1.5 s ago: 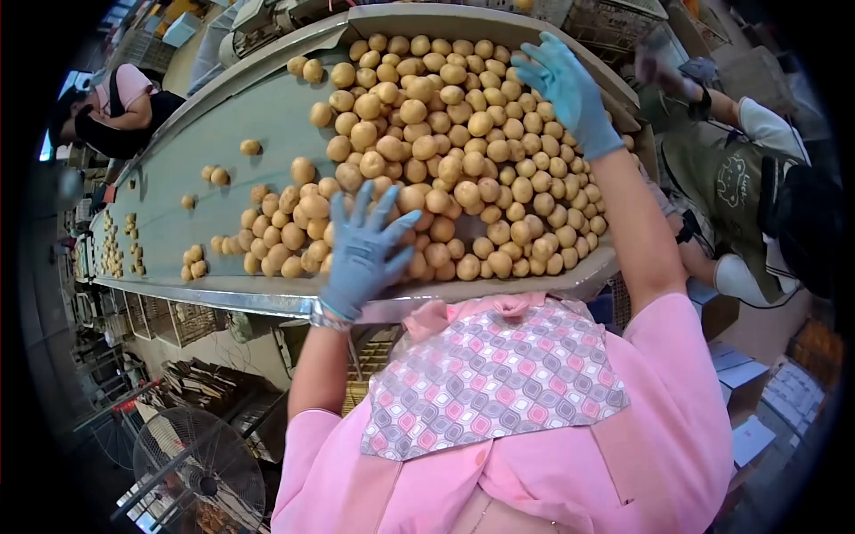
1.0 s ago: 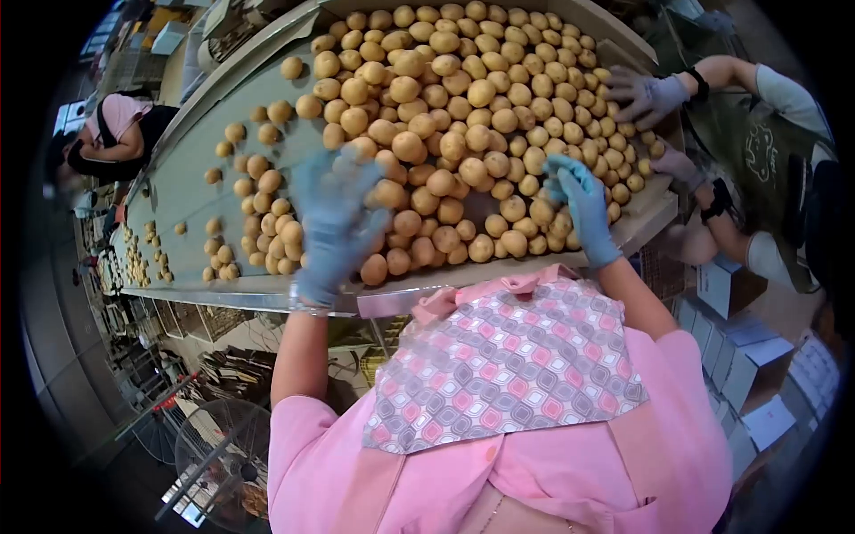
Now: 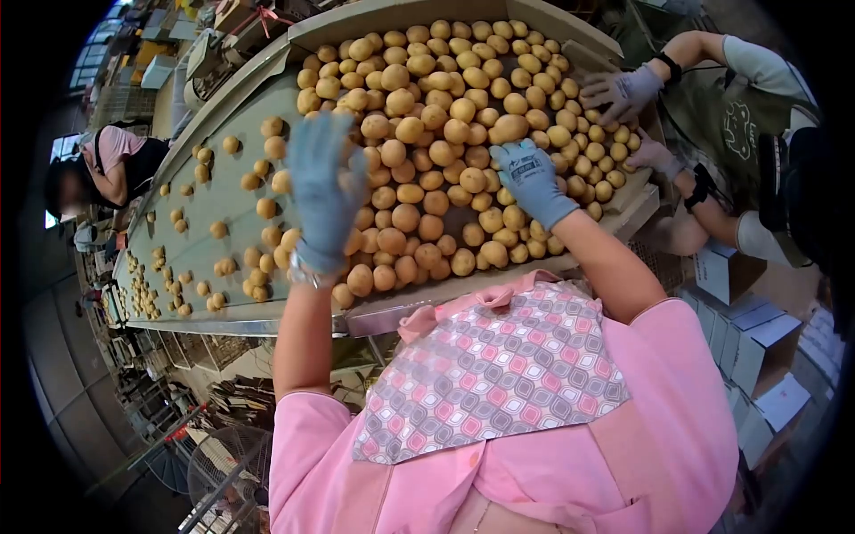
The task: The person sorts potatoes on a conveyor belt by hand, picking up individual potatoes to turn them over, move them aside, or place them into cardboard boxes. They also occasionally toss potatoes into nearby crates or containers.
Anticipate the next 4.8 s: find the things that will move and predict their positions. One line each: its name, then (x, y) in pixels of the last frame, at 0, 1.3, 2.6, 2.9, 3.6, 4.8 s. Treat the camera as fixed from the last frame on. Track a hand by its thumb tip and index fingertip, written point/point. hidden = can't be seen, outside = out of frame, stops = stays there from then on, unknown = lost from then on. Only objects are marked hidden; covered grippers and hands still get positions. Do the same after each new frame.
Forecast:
small dark potato: hidden hidden (354, 246) (281, 357) hidden hidden
left hand: (364, 151)/(354, 117) (305, 236)/(288, 207) (321, 259)/(334, 233) (266, 365)/(269, 359) (262, 298)/(238, 281) (256, 269)/(230, 248)
right hand: (507, 167)/(499, 155) (371, 128)/(363, 118) (361, 263)/(336, 214) (444, 219)/(425, 196) (372, 165)/(363, 150) (371, 100)/(367, 96)

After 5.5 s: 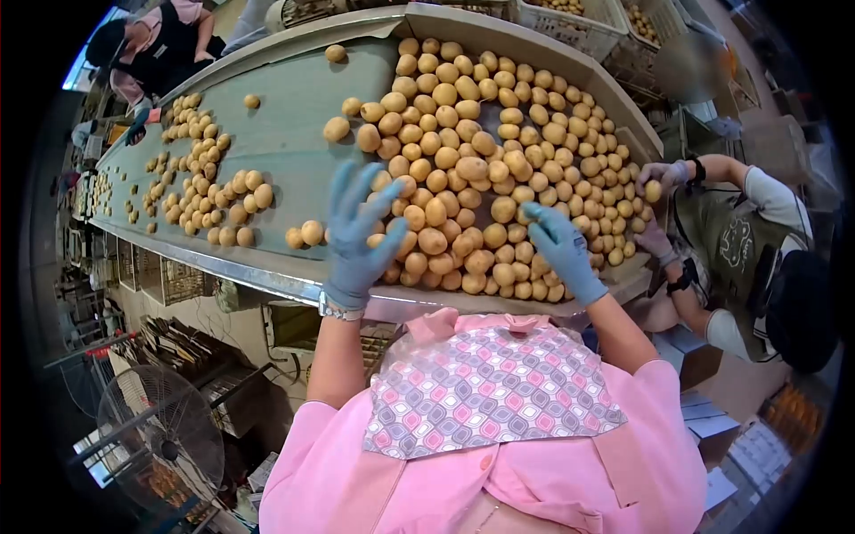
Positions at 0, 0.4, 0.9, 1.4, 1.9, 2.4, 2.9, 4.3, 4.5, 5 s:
small blemished potato: hidden hidden hidden hidden hidden hidden hidden (326, 198) (339, 210) hidden
left hand: (398, 218)/(395, 179) (325, 203)/(327, 169) (364, 203)/(375, 181) (323, 163)/(310, 125) (362, 209)/(366, 171) (355, 205)/(354, 163) (286, 169)/(280, 141) (321, 185)/(336, 149) (358, 205)/(348, 152) (377, 300)/(385, 273)
right hand: (530, 228)/(526, 207) (455, 261)/(452, 231) (481, 193)/(474, 170) (556, 229)/(557, 206) (473, 198)/(469, 164) (457, 206)/(456, 173) (426, 107)/(414, 105) (418, 93)/(411, 85) (414, 110)/(411, 98) (622, 309)/(645, 292)

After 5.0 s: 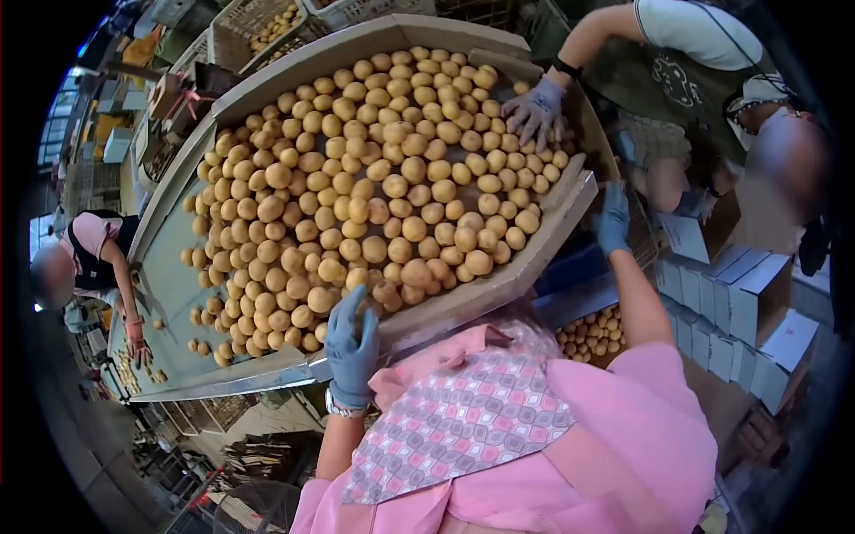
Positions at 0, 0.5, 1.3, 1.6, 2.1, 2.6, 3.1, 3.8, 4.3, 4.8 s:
cardboard box of potatoes: (588, 144) (583, 148) (571, 267) (561, 287) stops
small blemished potato: hidden hidden hidden hidden (300, 369) (280, 416) hidden hidden hidden hidden
left hand: (369, 313)/(362, 290) (370, 314)/(367, 296) (375, 312)/(370, 300) (380, 314)/(376, 300) (279, 371)/(276, 335) (283, 412)/(277, 417) (380, 331)/(378, 303) (205, 289)/(187, 278) (242, 300)/(225, 285) (355, 226)/(354, 205)
right hand: (599, 206)/(609, 179) (544, 195)/(543, 181) (613, 285)/(606, 281) (517, 313)/(532, 289) (464, 265)/(450, 253) (450, 273)/(434, 265) (480, 265)/(473, 248) (483, 282)/(477, 275) (485, 278)/(479, 271) (477, 273)/(465, 261)

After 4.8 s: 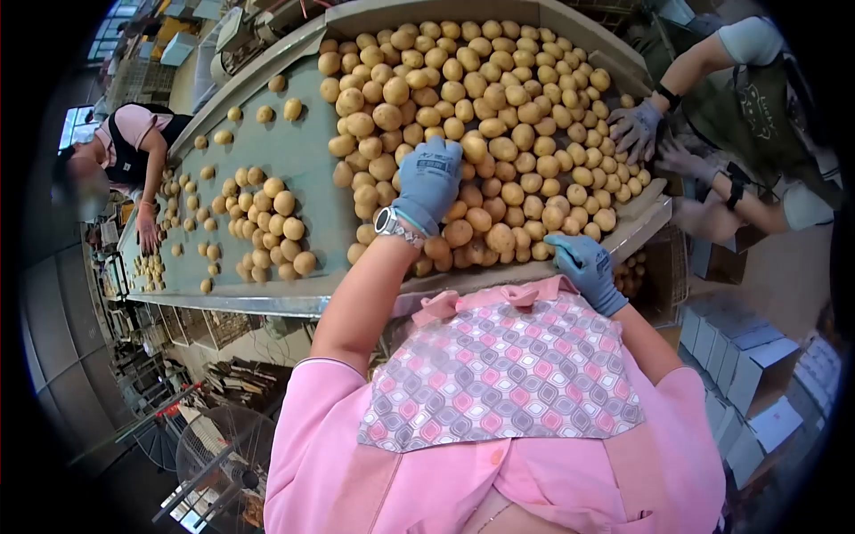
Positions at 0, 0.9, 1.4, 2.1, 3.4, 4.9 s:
large yellow potato: hidden hidden hidden hidden (385, 184) (409, 167)
left hand: (451, 170)/(456, 149) (288, 196)/(270, 172) (275, 182)/(266, 164) (275, 168)/(257, 148) (365, 197)/(378, 154) (304, 137)/(291, 108)
right hand: (558, 252)/(550, 237) (500, 105)/(497, 77) (446, 116)/(443, 104) (493, 54)/(491, 30) (415, 114)/(413, 88) (427, 139)/(387, 165)

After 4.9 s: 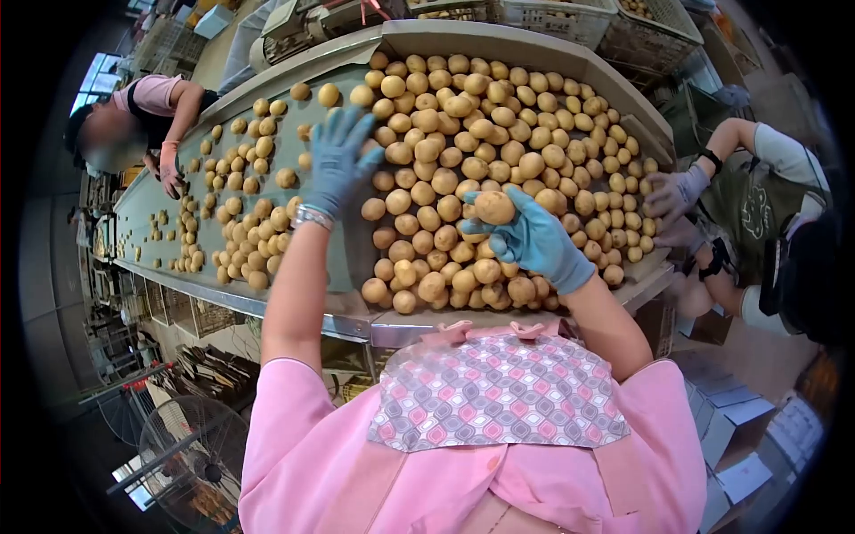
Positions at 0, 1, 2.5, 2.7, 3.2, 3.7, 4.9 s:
left hand: (376, 148)/(369, 116) (372, 229)/(370, 191) (306, 256)/(308, 251) (249, 219)/(247, 212) (338, 170)/(349, 144) (357, 257)/(368, 221) (323, 258)/(328, 231)
right hand: (516, 187)/(473, 200) (495, 238)/(491, 200) (523, 231)/(518, 215) (515, 237)/(509, 220) (522, 243)/(518, 222) (517, 111)/(519, 91) (517, 176)/(519, 150)

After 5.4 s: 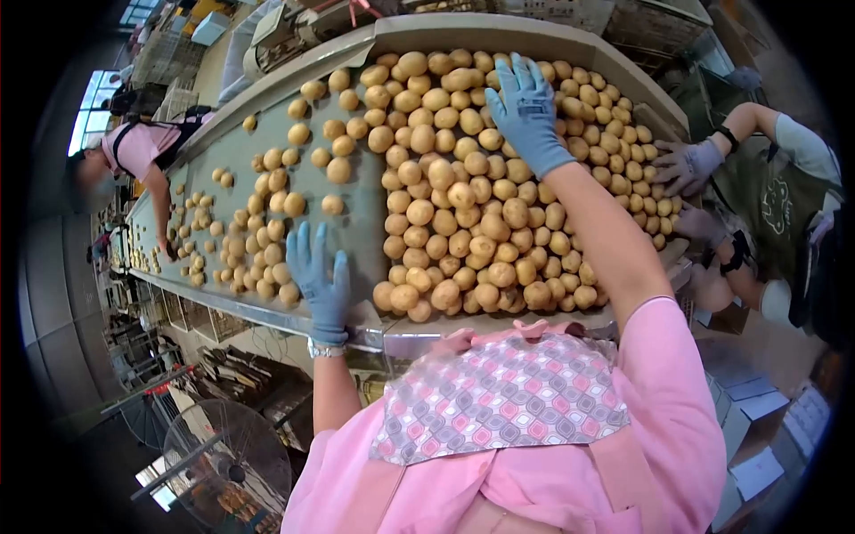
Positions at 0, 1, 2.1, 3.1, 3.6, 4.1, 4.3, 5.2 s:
left hand: (338, 255)/(321, 228) (314, 255)/(310, 240) (316, 173)/(316, 157) (275, 331)/(257, 325) (265, 191)/(250, 177) (374, 183)/(376, 158) (421, 274)/(433, 246) (371, 233)/(365, 207)
right hand: (488, 103)/(488, 78) (420, 142)/(415, 122) (487, 162)/(446, 172) (504, 253)/(497, 227) (539, 259)/(535, 235) (453, 195)/(461, 154) (477, 233)/(469, 205) (506, 162)/(502, 134)

